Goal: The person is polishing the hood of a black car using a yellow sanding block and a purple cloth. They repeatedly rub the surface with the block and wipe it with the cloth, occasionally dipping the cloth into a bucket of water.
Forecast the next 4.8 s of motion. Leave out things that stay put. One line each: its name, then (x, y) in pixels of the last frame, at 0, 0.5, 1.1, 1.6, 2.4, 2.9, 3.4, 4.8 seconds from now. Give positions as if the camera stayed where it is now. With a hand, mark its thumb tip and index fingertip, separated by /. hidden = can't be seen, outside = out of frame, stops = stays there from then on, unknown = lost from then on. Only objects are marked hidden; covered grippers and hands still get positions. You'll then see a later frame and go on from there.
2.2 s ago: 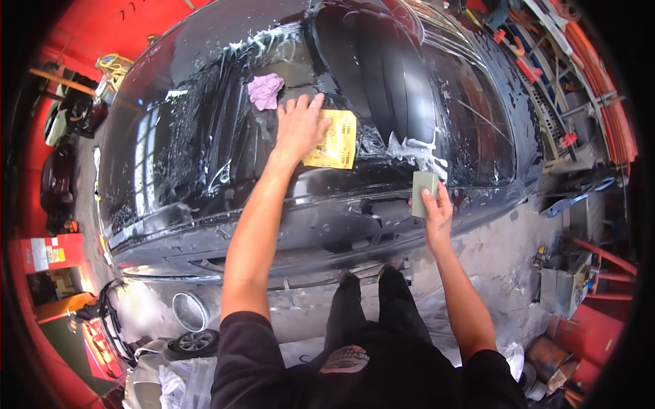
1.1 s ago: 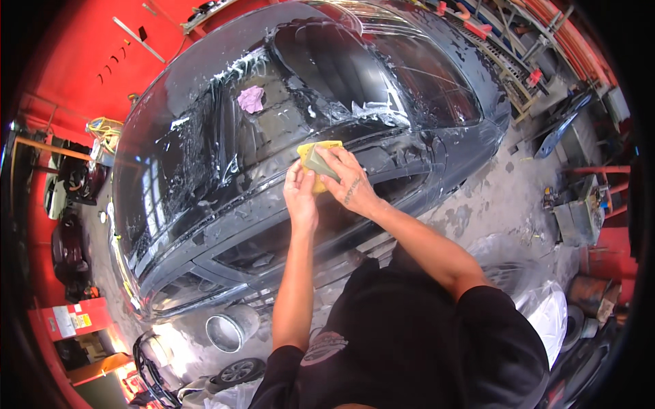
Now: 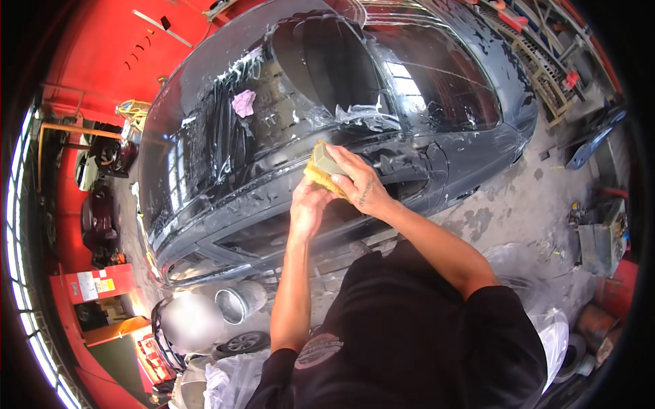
purple cloth: (244, 103) (244, 103) (242, 97) (261, 129) (223, 175) (227, 169) (215, 193) (203, 216)
yellow sandpaper sheet: (322, 174) (321, 162) (407, 197) (418, 179) (438, 224) (397, 219) (420, 292) (330, 170)
grey-green sanding block: (330, 162) (325, 165) (406, 204) (421, 182) (439, 225) (398, 220) (419, 289) (330, 172)
left hand: (324, 187)/(326, 161) (321, 171)/(315, 155) (269, 89)/(252, 76) (269, 136)/(264, 122) (230, 174)/(222, 169) (234, 169)/(227, 165) (223, 194)/(214, 185) (216, 214)/(205, 208)
right hand: (337, 177)/(331, 147) (328, 188)/(329, 152) (401, 208)/(413, 183) (415, 196)/(426, 174) (433, 235)/(442, 221) (393, 232)/(404, 215) (414, 287)/(426, 275) (326, 184)/(330, 162)

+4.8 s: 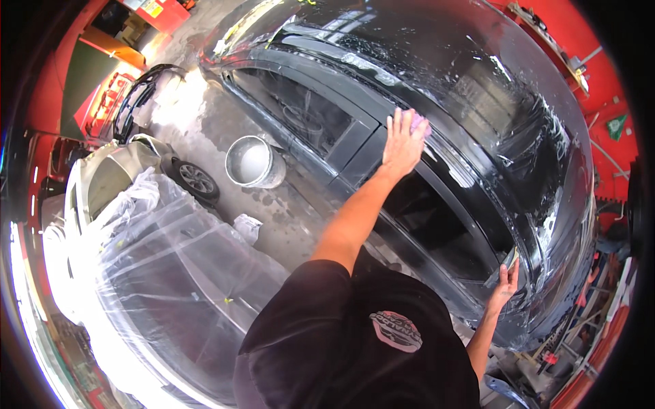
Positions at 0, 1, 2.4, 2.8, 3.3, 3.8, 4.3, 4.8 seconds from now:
purple cloth: (416, 124) (356, 164) (261, 174) (269, 192) (252, 186) (242, 163) (311, 85) (534, 154)
yellow sandpaper sheet: (512, 263) (458, 138) hidden hidden (485, 132) (478, 125) (451, 109) (507, 182)
grey-green sanding block: (510, 263) (463, 139) hidden hidden (487, 132) (480, 125) (455, 110) (507, 177)
left hand: (422, 140)/(425, 121) (352, 177)/(361, 161) (267, 176)/(264, 171) (273, 191)/(272, 191) (255, 181)/(253, 186) (245, 157)/(246, 164) (311, 89)/(313, 84) (529, 165)/(531, 155)
right hand: (503, 266)/(514, 256) (454, 149)/(464, 130) (511, 127)/(508, 105) (502, 122)/(501, 100) (483, 140)/(494, 126) (474, 131)/(485, 116) (449, 121)/(456, 103) (493, 169)/(502, 163)

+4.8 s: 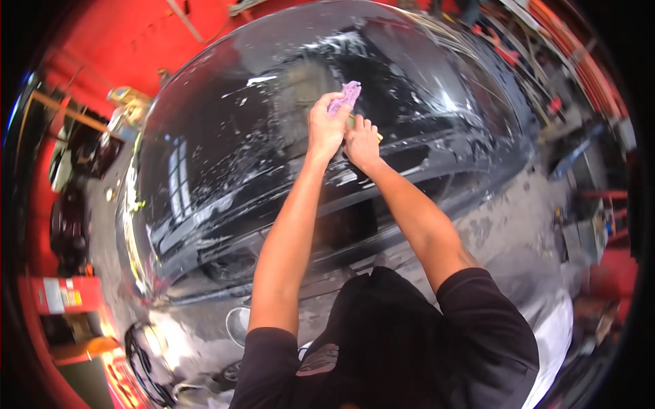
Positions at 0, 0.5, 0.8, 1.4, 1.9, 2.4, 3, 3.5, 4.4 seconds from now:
purple cloth: (345, 98) (379, 127) (356, 116) (337, 124) (336, 125) (339, 122) (334, 124) (330, 125) (337, 69)
yellow sandpaper sheet: (366, 130) (378, 120) (384, 114) (438, 118) (437, 113) (437, 111) (444, 112) (431, 102) (388, 57)
grey-green sanding block: (361, 128) (379, 119) (388, 114) (442, 117) (440, 111) (440, 110) (447, 111) (433, 100) (390, 55)
left hand: (352, 110)/(346, 101) (378, 136)/(377, 116) (353, 117)/(351, 107) (341, 135)/(335, 121) (339, 137)/(332, 122) (346, 135)/(336, 120) (338, 138)/(328, 122) (337, 140)/(326, 125) (347, 73)/(333, 66)
right hand: (348, 139)/(347, 126) (383, 141)/(387, 137) (395, 130)/(384, 107) (445, 131)/(440, 112) (445, 122)/(437, 106) (444, 122)/(437, 105) (450, 119)/(441, 101) (441, 113)/(432, 96) (398, 65)/(391, 53)

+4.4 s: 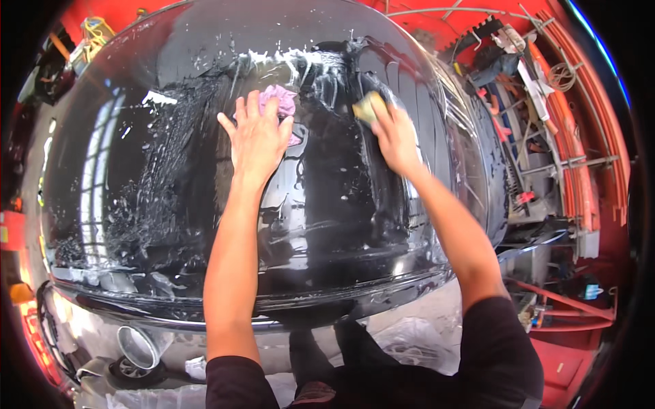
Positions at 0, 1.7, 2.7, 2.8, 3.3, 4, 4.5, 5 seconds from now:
purple cloth: (276, 105) (295, 99) (295, 99) (304, 98) (305, 97) (285, 100) stops
yellow sandpaper sheet: (368, 108) (382, 132) (380, 117) (373, 64) (379, 67) (389, 154) (397, 162) (404, 145)
grey-green sanding block: (374, 107) (386, 128) (384, 114) (376, 64) (382, 67) (394, 152) (400, 160) (409, 144)
left hand: (288, 119)/(274, 98) (304, 120)/(294, 96) (305, 120)/(294, 97) (309, 118)/(300, 94) (308, 119)/(299, 97) (290, 121)/(281, 97) (285, 121)/(277, 97) (284, 123)/(275, 98)
right hand: (377, 127)/(376, 105) (393, 149)/(387, 123) (392, 131)/(384, 111) (379, 77)/(377, 59) (385, 77)/(386, 61) (397, 172)/(397, 148) (404, 176)/(403, 153) (411, 160)/(411, 140)

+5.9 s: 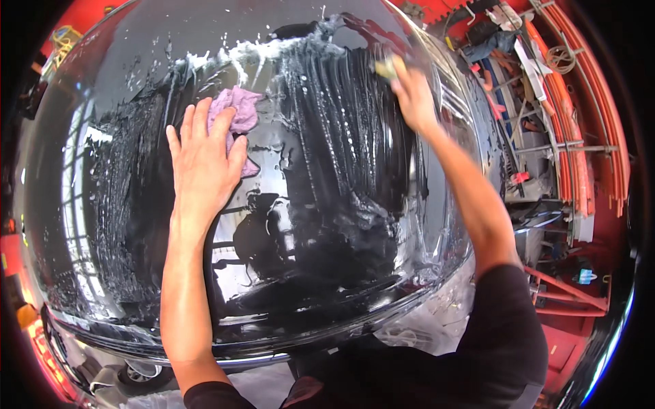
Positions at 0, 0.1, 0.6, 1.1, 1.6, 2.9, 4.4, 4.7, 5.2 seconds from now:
purple cloth: (234, 113) (233, 112) (231, 112) (233, 111) (234, 111) (246, 108) (252, 105) (240, 109) (242, 110)
yellow sandpaper sheet: (388, 69) (402, 138) (397, 129) (401, 120) (408, 96) (389, 97) (355, 41) (368, 188) (345, 181)
grey-green sanding block: (392, 67) (408, 136) (401, 127) (407, 118) (413, 95) (394, 96) (360, 42) (374, 185) (350, 178)
left hand: (235, 140)/(225, 112) (234, 140)/(223, 110) (233, 139)/(222, 110) (234, 139)/(225, 108) (231, 139)/(223, 108) (244, 132)/(235, 101) (257, 128)/(247, 100) (250, 132)/(240, 107) (249, 130)/(240, 104)
right hand: (395, 84)/(395, 65) (410, 158)/(409, 135) (404, 150)/(403, 127) (408, 141)/(407, 116) (412, 116)/(415, 97) (397, 116)/(395, 93) (356, 52)/(361, 37) (370, 208)/(372, 175) (350, 202)/(342, 169)

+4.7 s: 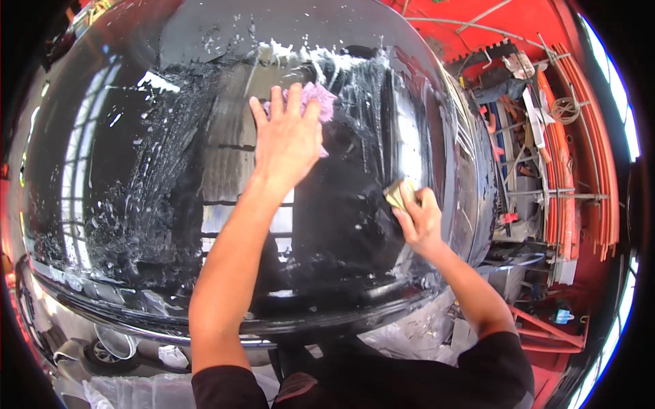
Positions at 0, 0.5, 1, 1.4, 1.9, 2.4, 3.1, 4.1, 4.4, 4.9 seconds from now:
yellow sandpaper sheet: (398, 194) (383, 185) (387, 186) (384, 122) (394, 126) (401, 131) (413, 104) (423, 172) (425, 193) (430, 177)
grey-green sanding block: (403, 193) (387, 183) (391, 184) (389, 121) (398, 125) (406, 131) (417, 104) (427, 173) (429, 192) (434, 177)
left hand: (315, 126)/(311, 104) (315, 125)/(311, 101) (313, 126)/(309, 103) (305, 123)/(302, 101) (303, 125)/(301, 101) (302, 125)/(299, 102) (316, 123)/(313, 99) (303, 119)/(301, 97) stops
right hand: (397, 211)/(402, 184) (384, 203)/(383, 174) (385, 204)/(389, 174) (380, 135)/(384, 112) (392, 140)/(399, 115) (400, 143)/(409, 118) (412, 118)/(415, 98) (418, 188)/(420, 168) (422, 206)/(434, 185) (426, 189)/(438, 169)

